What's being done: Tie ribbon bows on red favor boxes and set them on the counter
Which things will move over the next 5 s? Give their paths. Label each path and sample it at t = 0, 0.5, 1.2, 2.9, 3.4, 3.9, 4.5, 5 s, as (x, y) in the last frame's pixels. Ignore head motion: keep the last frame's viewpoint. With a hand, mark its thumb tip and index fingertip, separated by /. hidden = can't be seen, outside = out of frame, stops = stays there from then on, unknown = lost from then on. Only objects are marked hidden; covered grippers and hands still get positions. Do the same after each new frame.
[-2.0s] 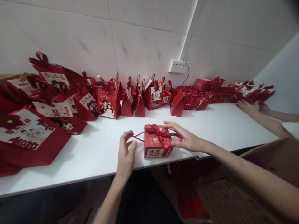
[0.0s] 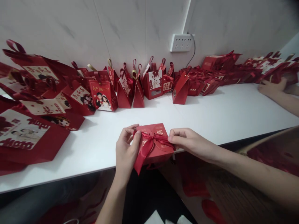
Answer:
red favor box with double-happiness label: (153, 144) (154, 145) (164, 148) hidden outside hidden hidden hidden
red favor box with crimson bow and red cord: (195, 88) (195, 88) (195, 88) (195, 88) (195, 88) (195, 88) (195, 87) (182, 111)
left hand: (140, 131)/(137, 136) (140, 131)/(136, 138) (142, 144)/(143, 143) (251, 180)/(264, 162) (240, 180)/(255, 167) (203, 152)/(210, 143) (158, 141)/(161, 139) (152, 136)/(153, 130)
right hand: (166, 140)/(174, 145) (169, 138)/(169, 136) (176, 163)/(169, 128) unknown

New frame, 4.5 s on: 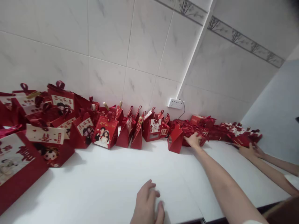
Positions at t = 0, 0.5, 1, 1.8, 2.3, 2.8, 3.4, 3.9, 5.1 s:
red favor box with crimson bow and red cord: (188, 138) (180, 163) (162, 195) (166, 203) (167, 206) (168, 207) (169, 208) (171, 210) (172, 217)
left hand: (155, 201)/(159, 198) (152, 192)/(153, 184) (157, 203)/(150, 175) (170, 202)/(164, 168) (171, 191)/(166, 180) (172, 194)/(167, 182) (160, 185)/(154, 194) (162, 195)/(157, 200) (163, 200)/(164, 203)
right hand: (185, 136)/(194, 134) (191, 176)/(191, 154) (179, 222)/(170, 184) (180, 188)/(188, 203) outside (188, 201)/(198, 218) (189, 213)/outside outside/(176, 179) outside/(174, 188)

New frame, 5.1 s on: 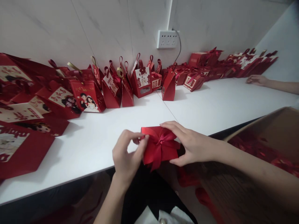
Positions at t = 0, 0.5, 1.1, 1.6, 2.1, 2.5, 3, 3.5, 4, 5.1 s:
red favor box with crimson bow and red cord: (159, 146) (166, 131) (229, 125) outside outside outside (218, 155) (219, 152) outside (266, 140)
left hand: (146, 138)/(146, 139) (143, 128)/(145, 129) (154, 132)/(154, 134) (256, 177)/(256, 166) (247, 170)/(249, 164) (243, 171)/(245, 167) (251, 169)/(251, 168) (239, 169)/(250, 167) (242, 169)/(254, 168) (244, 167)/(255, 168)
right hand: (171, 161)/(158, 127) (178, 124)/(167, 120) (273, 126)/(236, 126) outside outside outside (218, 171)/(219, 153) (219, 167)/(215, 152) outside (259, 147)/(271, 142)

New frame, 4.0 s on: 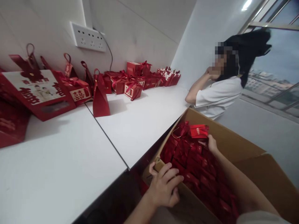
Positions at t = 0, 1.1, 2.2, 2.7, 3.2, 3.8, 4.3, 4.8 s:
red favor box with crimson bow and red cord: (199, 132) (186, 135) hidden hidden hidden hidden hidden hidden
red favor box with bow and gold cord: hidden hidden hidden hidden hidden (74, 96) (50, 113) (7, 144)
plain red triangular favor box: (100, 100) (100, 100) (100, 100) (100, 100) (86, 100) (50, 100) stops
right hand: (205, 135)/(202, 133) (184, 142)/(188, 135) unknown

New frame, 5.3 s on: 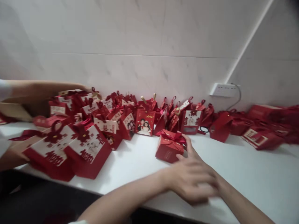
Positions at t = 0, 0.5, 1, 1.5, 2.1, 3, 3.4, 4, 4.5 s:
red favor box with bow and gold cord: (170, 147) (172, 147) (172, 149) (172, 151) (176, 149) (178, 153) (178, 154) (178, 149) (182, 150)
left hand: (209, 192)/(211, 197) (157, 128)/(163, 133) unknown

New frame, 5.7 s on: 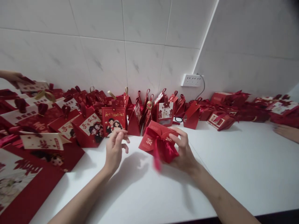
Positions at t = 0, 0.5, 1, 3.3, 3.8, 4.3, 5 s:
red favor box with bow and gold cord: (159, 142) (151, 150) (150, 150) (115, 142) (115, 142) (115, 146) (119, 142)
large red favor bag with white wedding card: (21, 187) (21, 187) (21, 187) (21, 187) (21, 187) (21, 187) (42, 165)
left hand: (123, 132)/(127, 134) (144, 149)/(143, 149) (150, 164)/(153, 163) unknown
right hand: (159, 155)/(170, 134) (155, 158)/(156, 141) (153, 162)/(155, 141) unknown

